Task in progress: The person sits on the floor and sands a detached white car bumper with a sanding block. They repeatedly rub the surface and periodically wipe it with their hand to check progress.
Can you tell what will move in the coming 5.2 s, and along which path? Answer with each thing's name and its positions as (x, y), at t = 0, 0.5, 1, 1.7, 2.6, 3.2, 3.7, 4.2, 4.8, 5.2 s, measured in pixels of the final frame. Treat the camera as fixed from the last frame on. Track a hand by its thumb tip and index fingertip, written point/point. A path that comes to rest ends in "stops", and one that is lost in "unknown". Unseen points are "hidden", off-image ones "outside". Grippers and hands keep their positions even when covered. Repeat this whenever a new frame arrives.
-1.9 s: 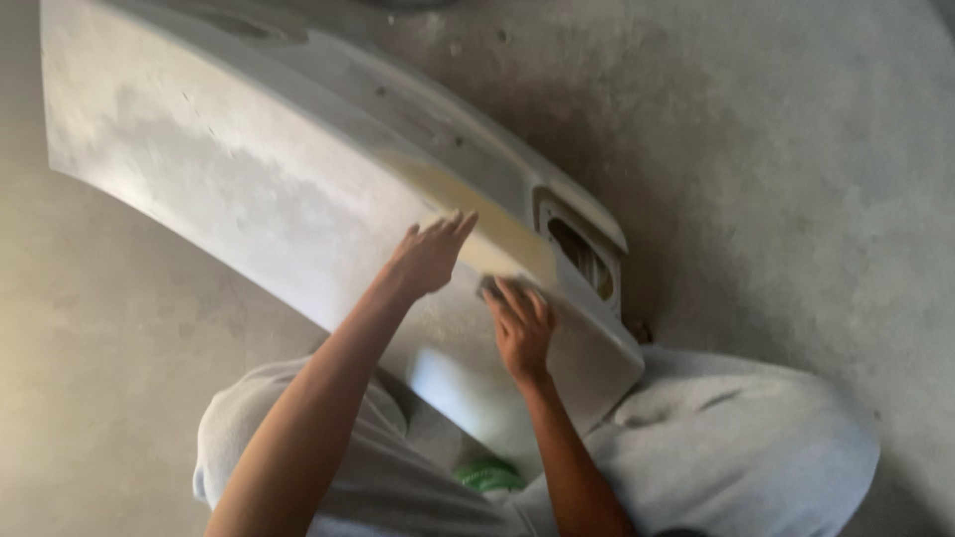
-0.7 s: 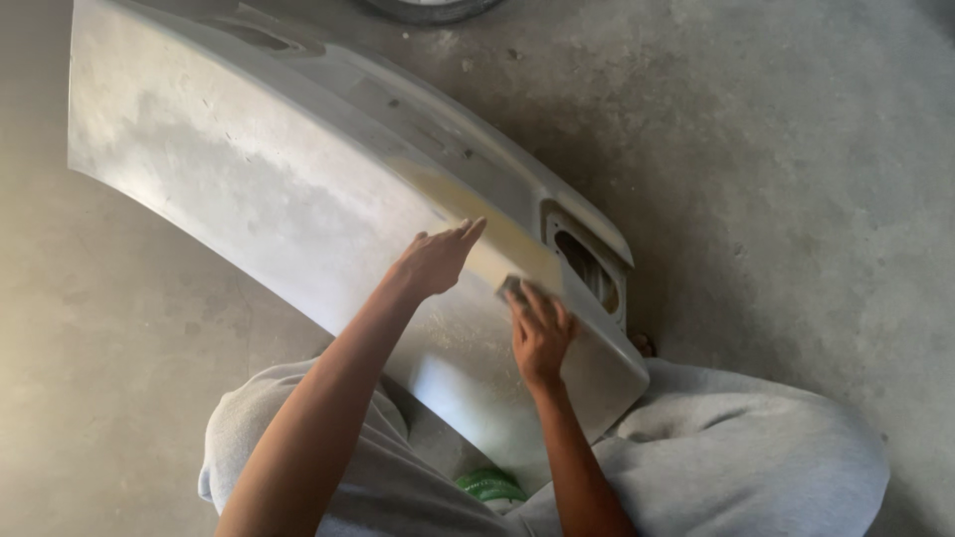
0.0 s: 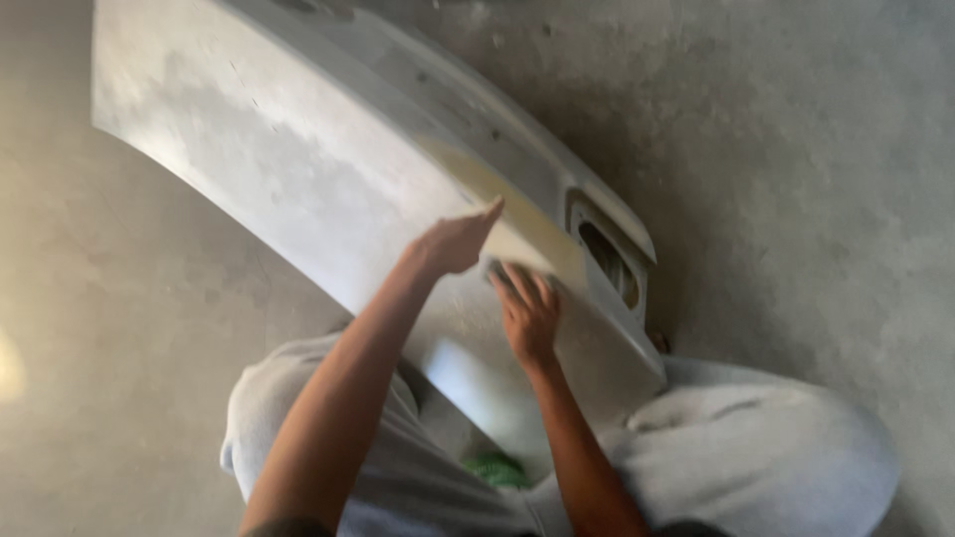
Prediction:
small gray sanding block: (498, 274) (502, 250) (505, 242) (510, 282) (538, 271) (536, 268) (541, 271) (553, 282) (667, 283) (671, 281)
left hand: (467, 241)/(499, 196) (473, 239)/(500, 190) (481, 238)/(503, 187) (465, 239)/(504, 187) (467, 233)/(507, 190) (470, 233)/(510, 191) (470, 232)/(509, 190) (472, 229)/(510, 189) (553, 314)/(520, 261) (556, 326)/(530, 274)
right hand: (509, 288)/(504, 274) (501, 278)/(495, 264) (495, 269)/(489, 260) (514, 292)/(506, 275) (535, 298)/(530, 283) (539, 299)/(535, 282) (539, 302)/(533, 284) (543, 303)/(539, 288) (656, 290)/(677, 275) (658, 289)/(678, 278)

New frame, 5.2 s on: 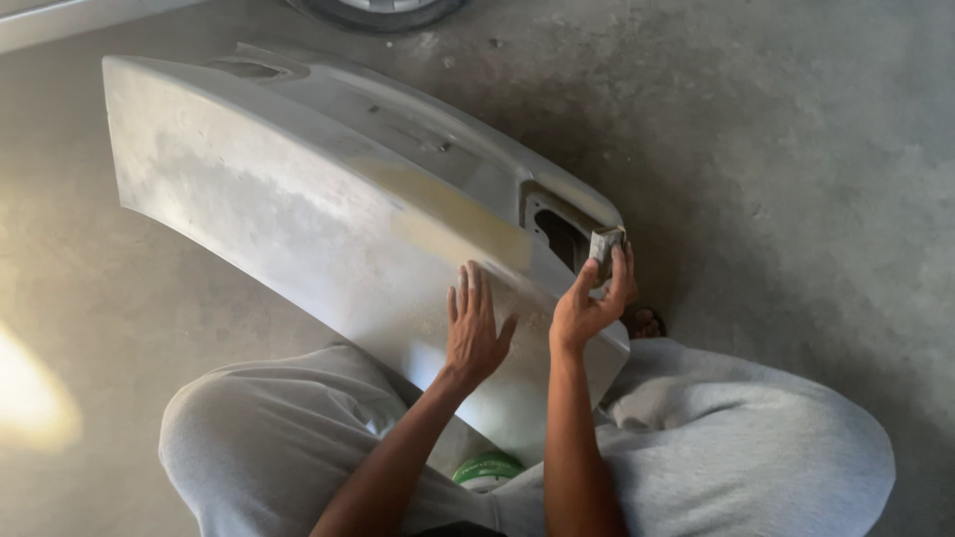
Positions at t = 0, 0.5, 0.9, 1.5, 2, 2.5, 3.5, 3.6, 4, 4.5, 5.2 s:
small gray sanding block: (604, 251) (607, 247) (606, 245) (610, 247) (605, 246) (600, 243) (578, 243) (536, 243) (432, 228) (423, 222) (430, 234)
left hand: (514, 315)/(479, 270) (519, 323)/(487, 276) (516, 324)/(487, 277) (471, 335)/(510, 304) (437, 300)/(475, 275) (401, 233)/(377, 200) (432, 240)/(400, 217) (441, 248)/(412, 220) (349, 218)/(346, 208) (330, 248)/(325, 206) (350, 256)/(347, 213)
right hand: (591, 260)/(613, 246) (591, 258)/(613, 243) (594, 256)/(613, 240) (601, 255)/(622, 238) (594, 253)/(615, 238) (592, 252)/(611, 238) (568, 249)/(590, 233) (525, 256)/(546, 237) (442, 256)/(434, 238) (424, 248)/(411, 228) (429, 241)/(423, 231)

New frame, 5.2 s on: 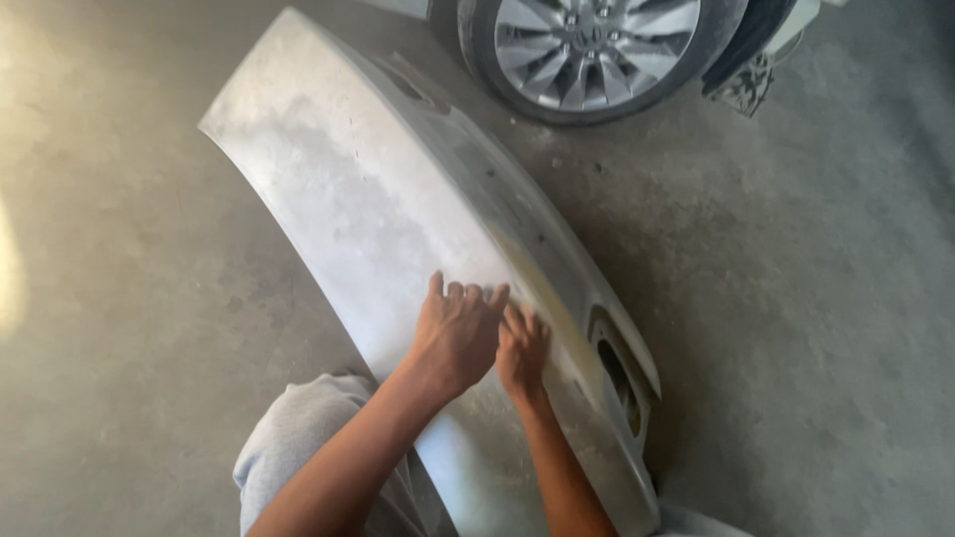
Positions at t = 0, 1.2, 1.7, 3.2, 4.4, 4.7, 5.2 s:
small gray sanding block: (510, 313) (514, 321) (528, 350) (486, 291) (490, 331) (475, 296) (514, 344)
left hand: (482, 325)/(493, 280) (470, 318)/(463, 307) (533, 351)/(507, 350) (490, 324)/(491, 316) (490, 329)/(498, 312) (485, 311)/(479, 304) (507, 340)/(509, 327)
right hand: (506, 320)/(505, 307) (509, 334)/(509, 316) (540, 370)/(552, 360) (615, 398)/(619, 396) stops

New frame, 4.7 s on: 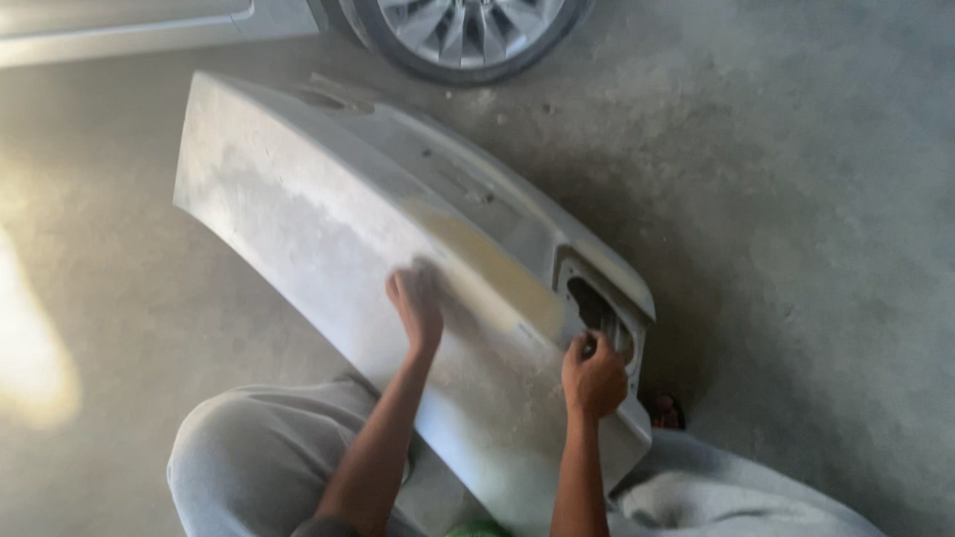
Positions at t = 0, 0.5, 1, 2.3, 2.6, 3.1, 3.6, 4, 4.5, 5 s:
small gray sanding block: (421, 276) (471, 310) (444, 267) (517, 322) (513, 344) (489, 294) (465, 322) (483, 333) (519, 321) (439, 267)
left hand: (436, 287)/(427, 281) (464, 308)/(461, 295) (452, 310)/(448, 292) (501, 331)/(501, 315) (502, 345)/(507, 332) (493, 332)/(497, 314) (473, 330)/(473, 315) (486, 329)/(480, 309) (507, 327)/(498, 300) (462, 304)/(449, 283)

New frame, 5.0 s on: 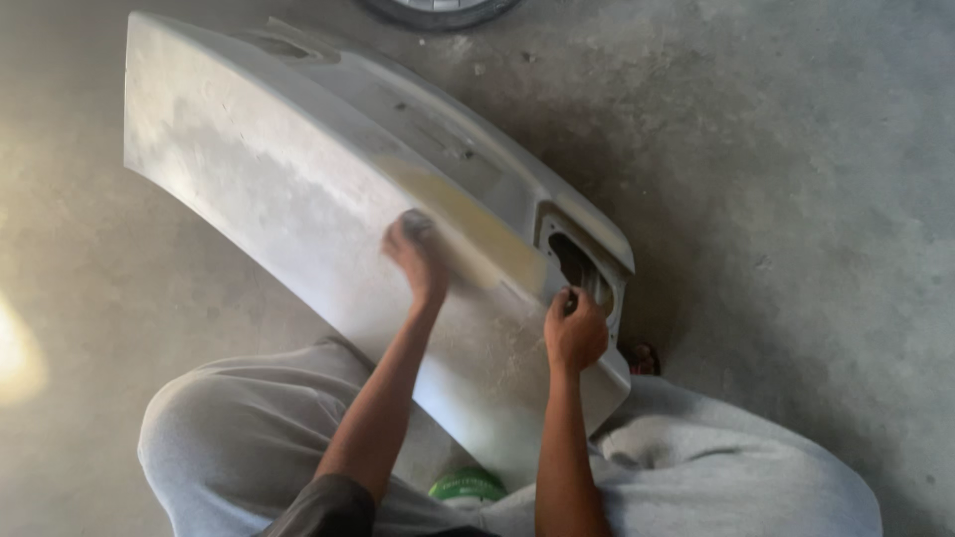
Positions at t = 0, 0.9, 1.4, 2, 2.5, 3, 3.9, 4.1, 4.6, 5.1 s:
small gray sanding block: (416, 225) (447, 273) (480, 270) (426, 247) (457, 251) (420, 216) (418, 256) (421, 221) (429, 250) (398, 233)
left hand: (441, 262)/(427, 242) (446, 263)/(431, 239) (467, 272)/(460, 245) (435, 259)/(420, 227) (456, 258)/(450, 228) (430, 254)/(409, 227) (424, 252)/(407, 227) (421, 248)/(402, 225) (429, 241)/(404, 219) (419, 234)/(392, 223)

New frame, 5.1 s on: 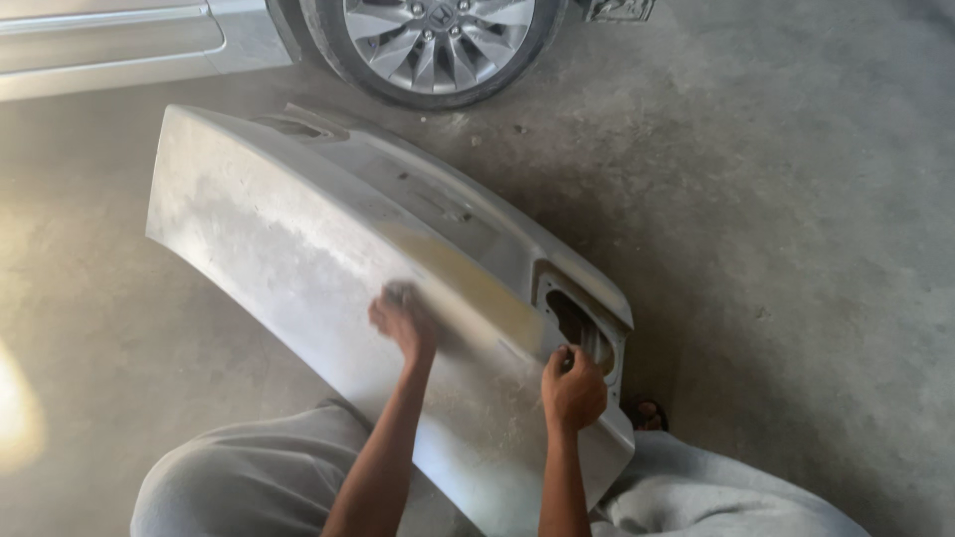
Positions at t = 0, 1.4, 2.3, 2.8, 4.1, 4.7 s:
small gray sanding block: (400, 297) (442, 323) (443, 327) (489, 343) (448, 352) (496, 361)
left hand: (420, 297)/(394, 287) (440, 315)/(421, 293) (454, 354)/(443, 332) (478, 364)/(471, 337) (466, 359)/(452, 336) (491, 372)/(491, 345)

